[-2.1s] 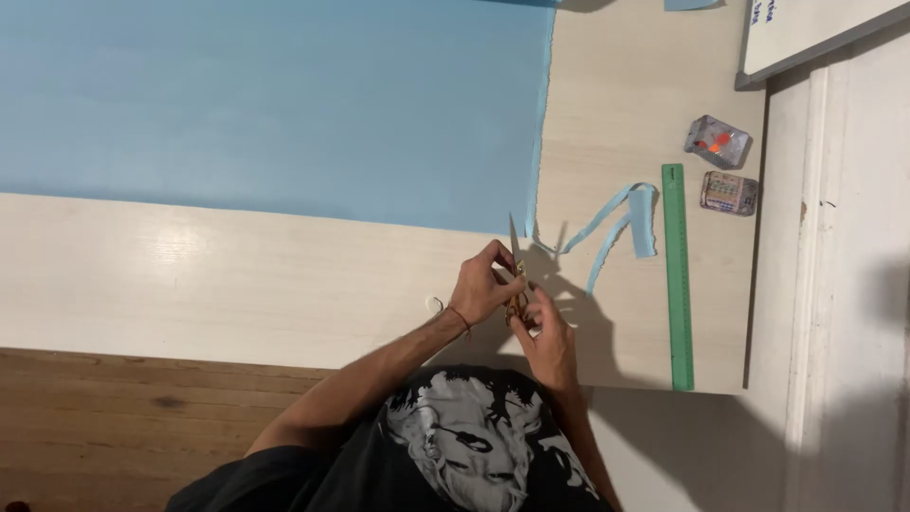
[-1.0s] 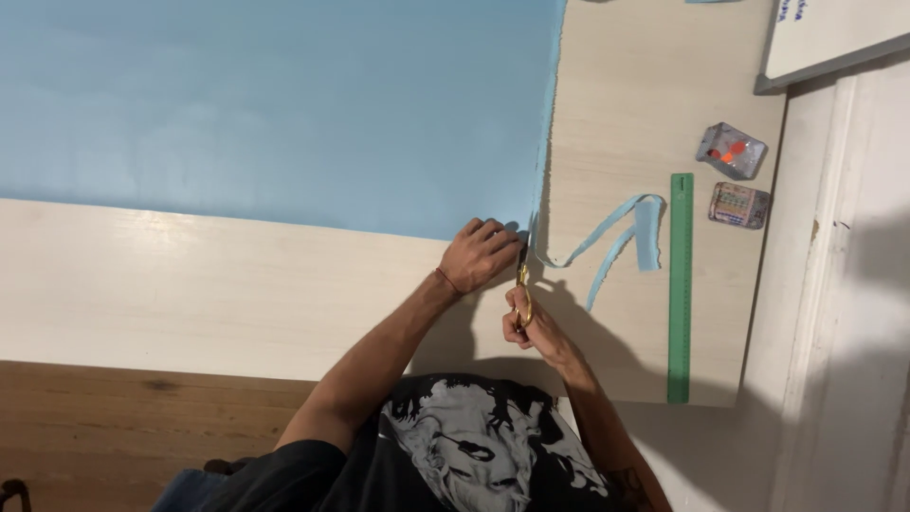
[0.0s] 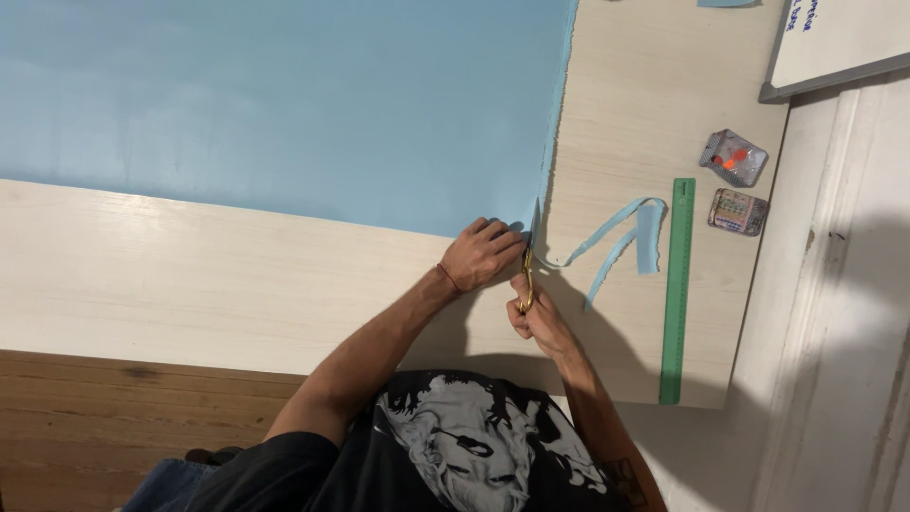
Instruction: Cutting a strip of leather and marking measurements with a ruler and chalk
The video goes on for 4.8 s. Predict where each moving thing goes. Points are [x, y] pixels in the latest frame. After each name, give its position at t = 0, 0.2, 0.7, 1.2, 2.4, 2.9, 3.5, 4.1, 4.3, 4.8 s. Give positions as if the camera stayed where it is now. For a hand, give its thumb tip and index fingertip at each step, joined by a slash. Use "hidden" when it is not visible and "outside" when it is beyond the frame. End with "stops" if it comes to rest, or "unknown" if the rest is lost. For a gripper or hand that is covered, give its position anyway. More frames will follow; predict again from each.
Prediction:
gold-handled scissors: [529, 256] [529, 254] [532, 250] [534, 248] [535, 236] [535, 225] [539, 209] [538, 200] [540, 196] [541, 183]
left hand: [521, 249]/[519, 247] [519, 249]/[519, 247] [521, 250]/[515, 250] [524, 254]/[520, 252] [529, 301]/[535, 251] stops
right hand: [519, 274]/[506, 293] [520, 271]/[506, 290] [524, 263]/[510, 289] [537, 257]/[517, 280] [531, 246]/[521, 275] [527, 235]/[518, 265] [538, 216]/[519, 240] [532, 209]/[524, 237] [534, 204]/[526, 232] [534, 191]/[527, 216]

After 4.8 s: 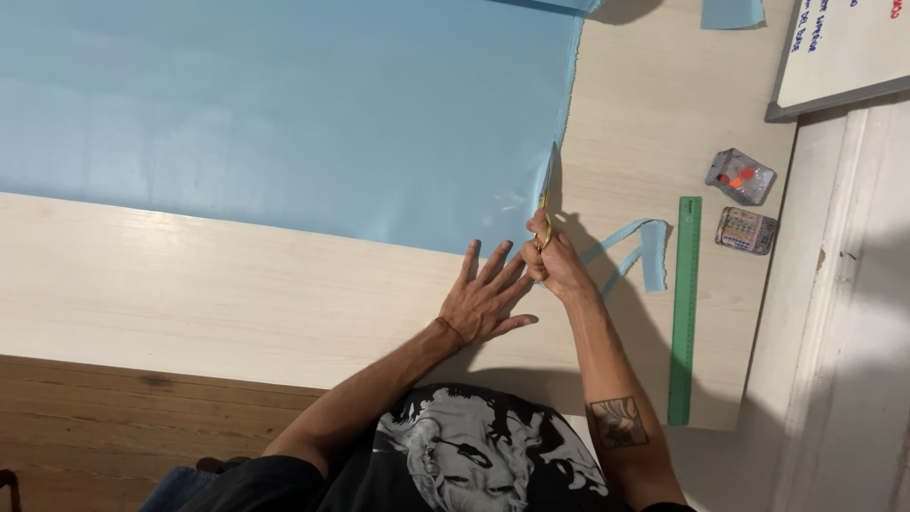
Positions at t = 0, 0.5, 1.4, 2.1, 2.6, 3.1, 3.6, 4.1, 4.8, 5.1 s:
gold-handled scissors: [545, 201] [548, 181] [549, 168] [554, 143] [556, 134] [557, 126] [560, 112] [561, 104] [565, 94] [566, 84]
right hand: [538, 208]/[531, 233] [548, 189]/[532, 215] [542, 174]/[533, 197] [555, 142]/[540, 172] [553, 136]/[542, 166] [550, 128]/[543, 154] [558, 112]/[542, 144] [560, 101]/[546, 137] [559, 93]/[552, 126] [562, 84]/[552, 117]

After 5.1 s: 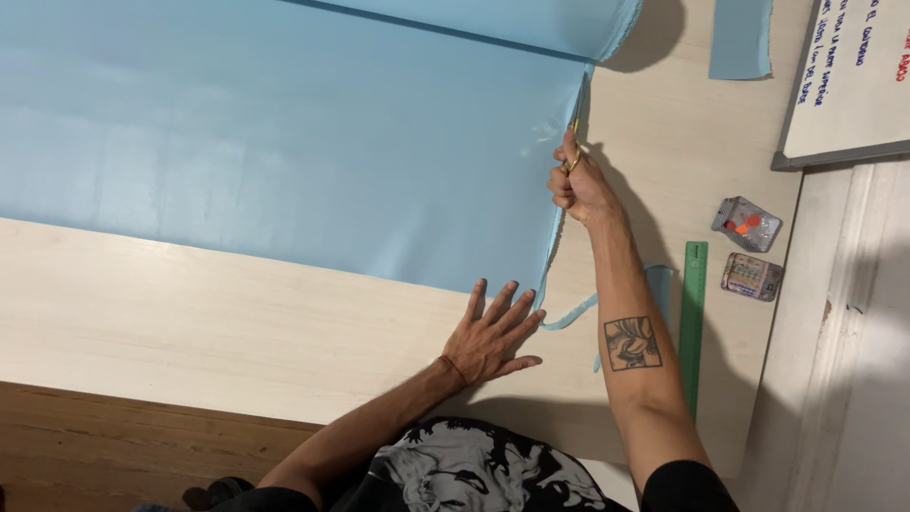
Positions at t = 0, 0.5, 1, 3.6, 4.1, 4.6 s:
gold-handled scissors: [576, 127] [578, 112] [579, 107] [498, 268] [520, 256] [586, 175]
roll of light blue leather: [301, 135] [301, 135] [301, 135] hidden [342, 56] [326, 51]
right hand: [572, 127]/[561, 156] [576, 109]/[563, 142] [572, 105]/[567, 135] [473, 276]/[467, 262] [497, 272]/[499, 270] [600, 175]/[567, 196]

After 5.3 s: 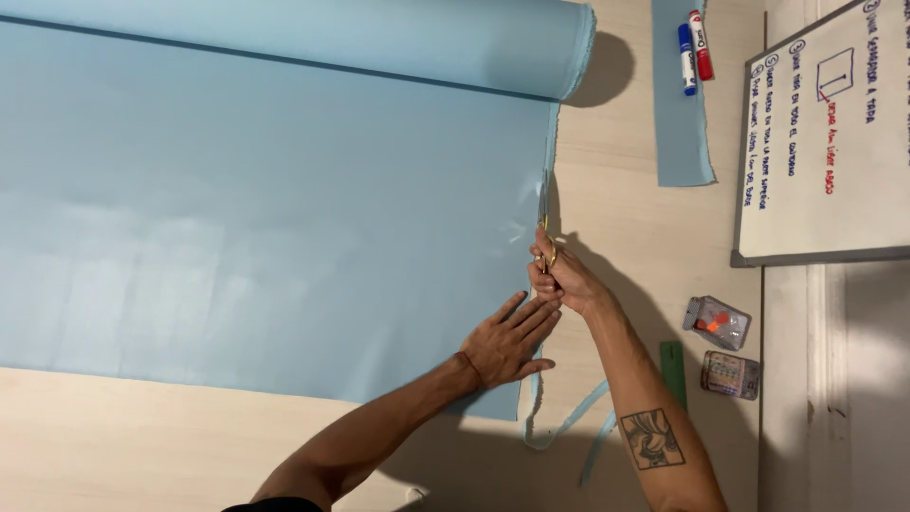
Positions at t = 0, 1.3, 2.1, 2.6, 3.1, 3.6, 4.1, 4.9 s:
gold-handled scissors: [545, 225] [541, 200] [545, 178] [545, 168] [546, 161] [545, 148] [549, 167] [649, 396]
thin light blue leather strip: [597, 391] [597, 391] [597, 391] [597, 391] [597, 391] [597, 391] [597, 391] [566, 492]
left hand: [559, 366]/[562, 312] [558, 368]/[563, 314] [557, 367]/[562, 312] [555, 368]/[561, 313] [555, 367]/[560, 313] [555, 368]/[559, 315] [556, 370]/[560, 317] [558, 498]/[573, 444]
right hand: [540, 224]/[532, 253] [537, 199]/[534, 229] [543, 173]/[535, 206] [542, 166]/[537, 196] [543, 156]/[536, 188] [543, 140]/[538, 173] [554, 164]/[538, 195] [626, 415]/[629, 400]

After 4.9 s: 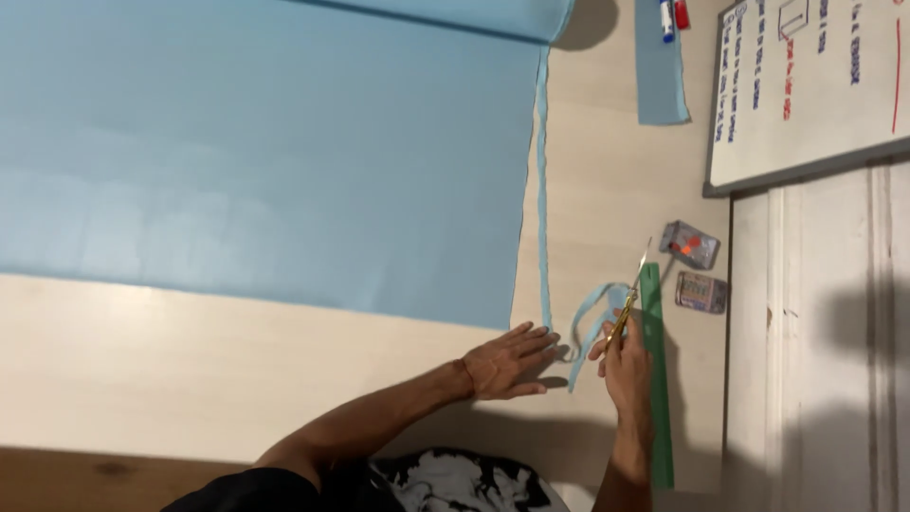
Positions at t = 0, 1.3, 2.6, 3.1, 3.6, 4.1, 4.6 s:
gold-handled scissors: [628, 302] [693, 390] stops
green plastic ruler: [658, 375] [658, 344] [441, 265] [433, 262] [429, 267] [422, 279] [419, 304]
white tailor's chalk: [418, 392] [418, 392] hidden hidden hidden [514, 313] hidden
thin light blue leather strip: [555, 343] [473, 420] stops
left hand: [548, 392]/[561, 349] [548, 451]/[545, 435] [414, 419]/[414, 404] [390, 329]/[393, 302] [389, 303]/[380, 265] [379, 317]/[370, 277] [376, 347]/[366, 304]
right hand: [609, 323]/[611, 315] [642, 408]/[667, 395] [470, 267]/[464, 255] [401, 394]/[397, 367] [418, 394]/[427, 381] [511, 316]/[513, 305] [512, 335]/[508, 318]

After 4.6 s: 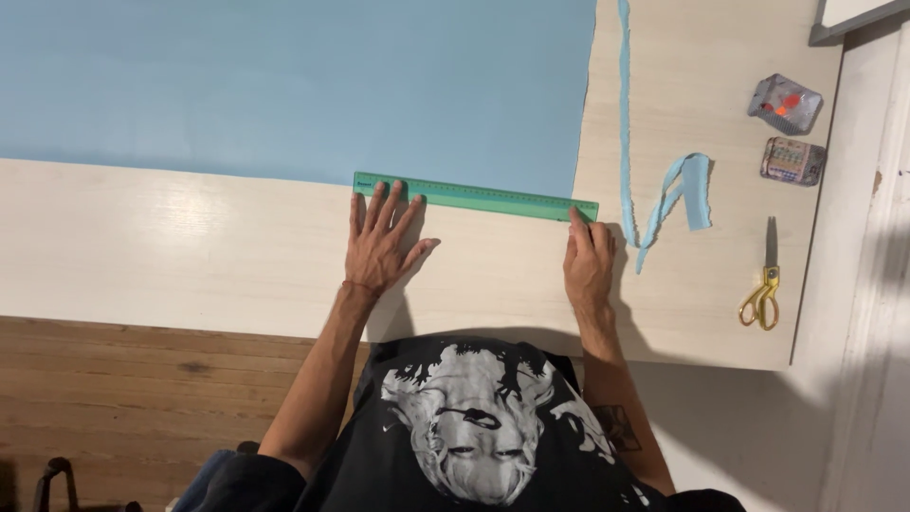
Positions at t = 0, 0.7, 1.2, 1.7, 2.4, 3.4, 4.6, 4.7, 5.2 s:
left hand: [434, 240]/[422, 197] [434, 241]/[421, 198] [434, 240]/[421, 197] [434, 240]/[421, 197] [435, 240]/[423, 200] [421, 266]/[415, 211] stops
right hand: [573, 227]/[569, 210] [573, 227]/[571, 210] [571, 226]/[570, 210] [572, 226]/[570, 210] [581, 225]/[583, 211] [383, 175]/[390, 168] [374, 172]/[377, 168] stops

